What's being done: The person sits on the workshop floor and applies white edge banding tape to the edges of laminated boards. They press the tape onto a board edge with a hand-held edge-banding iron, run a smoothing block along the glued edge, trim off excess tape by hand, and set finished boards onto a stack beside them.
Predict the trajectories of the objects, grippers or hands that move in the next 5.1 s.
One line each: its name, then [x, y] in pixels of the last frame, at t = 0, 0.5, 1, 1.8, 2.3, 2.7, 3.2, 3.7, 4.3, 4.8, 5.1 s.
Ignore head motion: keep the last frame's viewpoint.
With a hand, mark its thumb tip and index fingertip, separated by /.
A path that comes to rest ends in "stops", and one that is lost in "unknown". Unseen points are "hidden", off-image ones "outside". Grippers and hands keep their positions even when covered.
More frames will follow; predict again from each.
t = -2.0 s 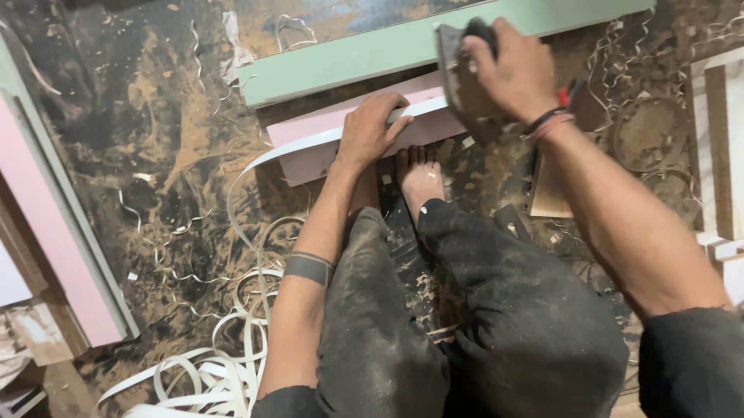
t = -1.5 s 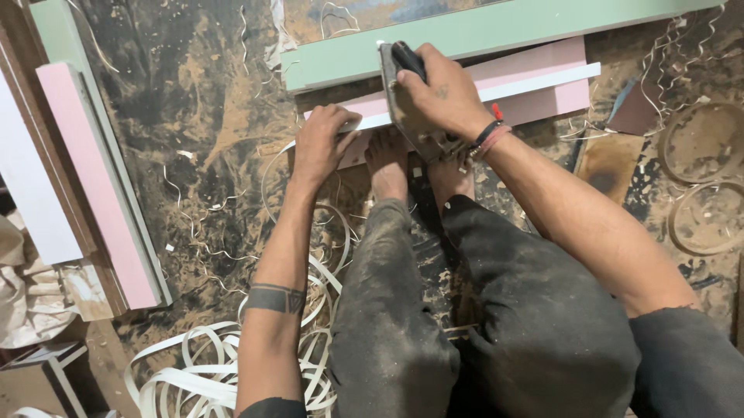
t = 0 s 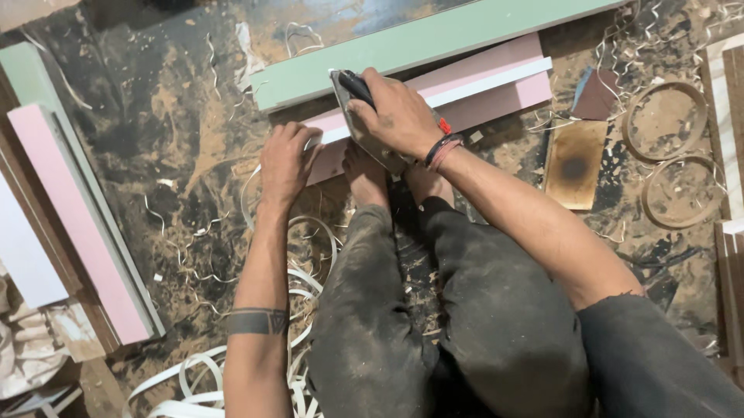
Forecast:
metal iron with black handle: [366, 116] [505, 64] [517, 66] [413, 95] [440, 84] [494, 74] [481, 79] [454, 85] [546, 63] [368, 115] [373, 115]
green laminated board with notched corner: [448, 99] [419, 108] [439, 104] [386, 123] [403, 117] [400, 115] [402, 114] [407, 114] [428, 108] [451, 97] [453, 97]
long white edge banding tape: [335, 135] [373, 121] [427, 96] [362, 127] [362, 127] [373, 87] [363, 124] [385, 118] [385, 119] [345, 133] [344, 132]
left hand: [323, 147]/[318, 134] [325, 143]/[319, 131] [426, 111]/[420, 89] [319, 147]/[318, 137] [319, 144]/[317, 133] [349, 103]/[340, 88] [319, 146]/[313, 137] [367, 133]/[366, 124] [343, 142]/[341, 139] [327, 143]/[326, 138] [322, 147]/[320, 141]
right hand: [352, 103]/[369, 85] [509, 31]/[528, 16] [525, 27]/[539, 4] [410, 73]/[425, 62] [442, 63]/[459, 46] [505, 39]/[518, 16] [493, 43]/[507, 25] [458, 53]/[474, 41] [569, 20]/[580, 4] [361, 95]/[379, 80] [367, 100]/[384, 87]

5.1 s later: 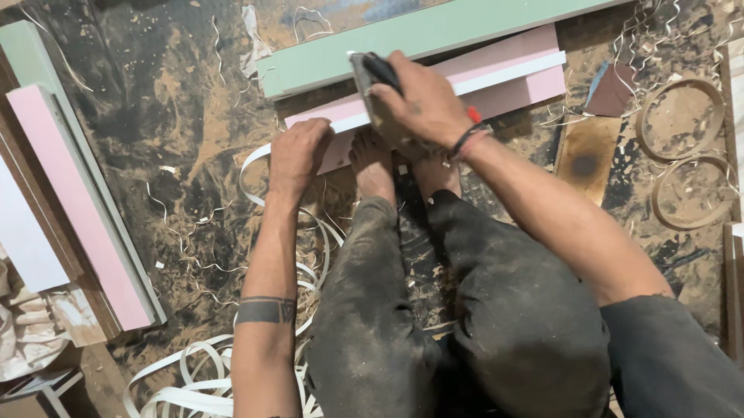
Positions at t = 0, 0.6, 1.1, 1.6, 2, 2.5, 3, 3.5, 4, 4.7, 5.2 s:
metal iron with black handle: [384, 104] [562, 53] [367, 107] [482, 66] [601, 93] [589, 157] stops
green laminated board with notched corner: [465, 88] [444, 92] [446, 92] [428, 98] [436, 93] [438, 96] [454, 101] [438, 103] [466, 91] [479, 85] [453, 96]
long white edge banding tape: [351, 122] [391, 107] [344, 123] [377, 111] [389, 107] [394, 109] [365, 131] [385, 118] [371, 122] [379, 115] [360, 120]
left hand: [328, 137]/[327, 130] [328, 133]/[328, 132] [329, 133]/[326, 131] [327, 135]/[326, 129] [324, 136]/[322, 127] [324, 138]/[323, 130] [334, 151]/[333, 142] [336, 144]/[334, 135] [335, 139]/[335, 132] [337, 136]/[338, 127] [345, 136]/[342, 129]
right hand: [377, 89]/[395, 76] [577, 7]/outside [357, 91]/[373, 75] [476, 45]/[495, 33] [614, 56]/[616, 61] [578, 61]/[591, 67] [366, 101]/[380, 94] [507, 39]/[515, 33] [394, 146]/[390, 95] [402, 130]/[402, 85] [372, 157]/[351, 100]

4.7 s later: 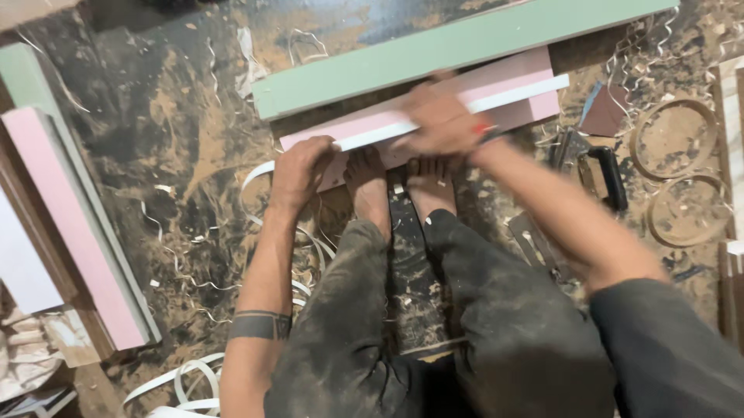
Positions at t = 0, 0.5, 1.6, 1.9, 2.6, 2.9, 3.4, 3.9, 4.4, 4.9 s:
metal iron with black handle: [587, 176] [587, 176] [587, 176] [581, 177] [548, 78] [450, 103] [391, 121] [378, 126] stops
green laminated board with notched corner: [474, 107] [449, 118] [529, 82] [527, 79] [505, 90] [542, 74] [516, 81] stops
long white edge banding tape: [374, 136] [356, 141] [420, 119] [420, 118] [423, 119] [402, 124] [363, 137] stops
left hand: [333, 157]/[334, 147] [340, 156]/[338, 149] [365, 142]/[359, 128] [364, 144]/[360, 128] [370, 143]/[364, 130] [369, 141]/[363, 128] [365, 137]/[359, 123] [360, 130]/[354, 131] [361, 128]/[354, 129] [355, 136]/[354, 133]
right hand: [397, 149]/[398, 105] [368, 177]/[347, 121] [580, 138]/[609, 112] [593, 160]/[597, 167] [563, 23]/[571, 44] [451, 62]/[473, 66] [384, 84]/[413, 88] [371, 92]/[401, 95] stops

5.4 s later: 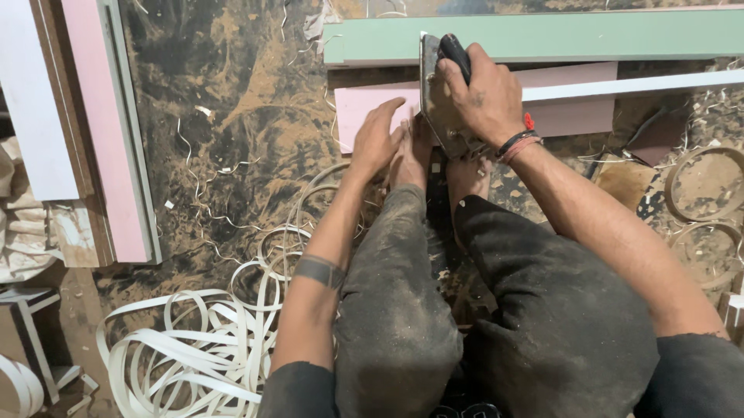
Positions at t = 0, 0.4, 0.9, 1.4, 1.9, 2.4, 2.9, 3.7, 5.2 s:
metal iron with black handle: [445, 95] [448, 93] [560, 83] [424, 94] [559, 81] [568, 82] [569, 82] [449, 92] [620, 80]
green laminated board with notched corner: [575, 91] [578, 93] [516, 100] [578, 94] [655, 84] [640, 86] [643, 86] [569, 94] [672, 86]
long white edge banding tape: [535, 94] [422, 107] [475, 99] [512, 97] [477, 100] [481, 100] [482, 101] [523, 96] [491, 102]
left hand: [404, 128]/[402, 95] [420, 112]/[421, 97] [426, 111]/[431, 97] [411, 118]/[416, 98] [418, 116]/[421, 96] [429, 104]/[421, 102] [427, 100]/[421, 95] [400, 109]/[405, 92] [430, 117]/[427, 102]
right hand: [444, 62]/[468, 70] [450, 68]/[472, 73] [574, 46]/[595, 58] [416, 79]/[437, 67] [566, 55]/[592, 48] [559, 57]/[581, 48] [558, 59]/[581, 52] [433, 77]/[458, 66] [592, 68]/[617, 66]

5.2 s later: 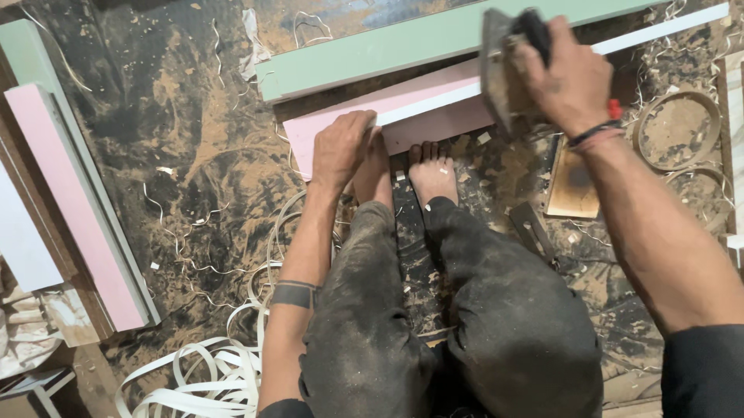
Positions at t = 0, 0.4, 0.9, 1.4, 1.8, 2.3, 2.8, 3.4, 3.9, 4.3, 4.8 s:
metal iron with black handle: [514, 75] [589, 145] [584, 167] stops
green laminated board with notched corner: [604, 48] [537, 67] [514, 73] [493, 68] [511, 77] [511, 72] [530, 60] [504, 110] [488, 39] [562, 22] [562, 22]
wide pink laminated board: [424, 118] [424, 118] [424, 118] [424, 118] [424, 118] [424, 118] [424, 118] [424, 118] [424, 118] [424, 118] [406, 101]
long white edge banding tape: [430, 103] [427, 102] [414, 108] [438, 97] [436, 107] [409, 116] [421, 114] hidden hidden hidden hidden
left hand: [378, 129]/[371, 116] [374, 130]/[363, 123] [362, 136]/[354, 122] [359, 137]/[352, 120] [413, 109]/[423, 70] [369, 144]/[357, 110] [366, 145]/[356, 126] [351, 132]/[329, 133] [323, 96]/[311, 79] [277, 130]/[255, 127] [284, 147]/[263, 139]
right hand: [522, 48]/[547, 39] [613, 130]/[618, 119] [564, 44]/[572, 41] [331, 104]/[351, 89] [430, 76]/[441, 72] [419, 76]/[430, 75] [433, 44]/[453, 40] [545, 97]/[538, 104] [503, 57]/[504, 48] [497, 58]/[525, 53] [540, 81]/[574, 54]

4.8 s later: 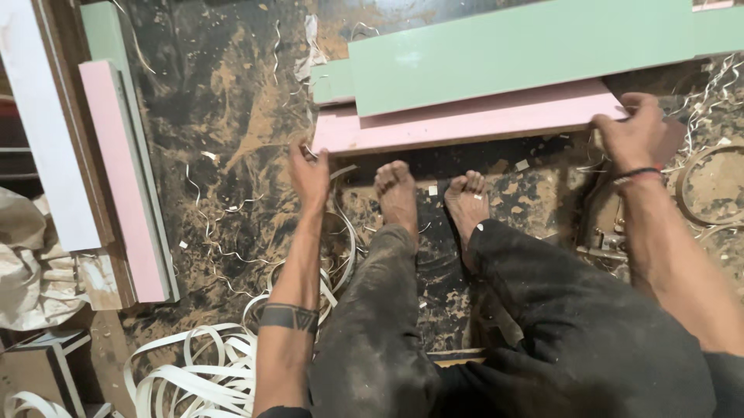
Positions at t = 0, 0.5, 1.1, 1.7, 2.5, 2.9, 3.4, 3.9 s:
metal iron with black handle: [604, 221] [604, 221] [604, 221] [604, 221] [604, 221] [604, 221] [617, 203] [614, 200]
wide pink laminated board: [465, 121] [552, 145] [466, 126] [589, 346] hidden hidden [687, 202] hidden
short white edge banding strip: hidden hidden [331, 176] [628, 31] [565, 8] [571, 5] [522, 16] [590, 8]
left hand: [324, 148]/[305, 138] [369, 144]/[355, 128] [327, 182]/[315, 177] [548, 134]/[523, 50] [514, 73]/[490, 10] [504, 64]/[475, 12] [453, 68]/[430, 41] [498, 68]/[472, 15]
right hand: [588, 116]/[626, 94] [557, 154]/[569, 126] [444, 167]/[447, 157] [574, 121]/outside outside [675, 7]/outside [641, 163]/[655, 163] [633, 149]/[626, 146]

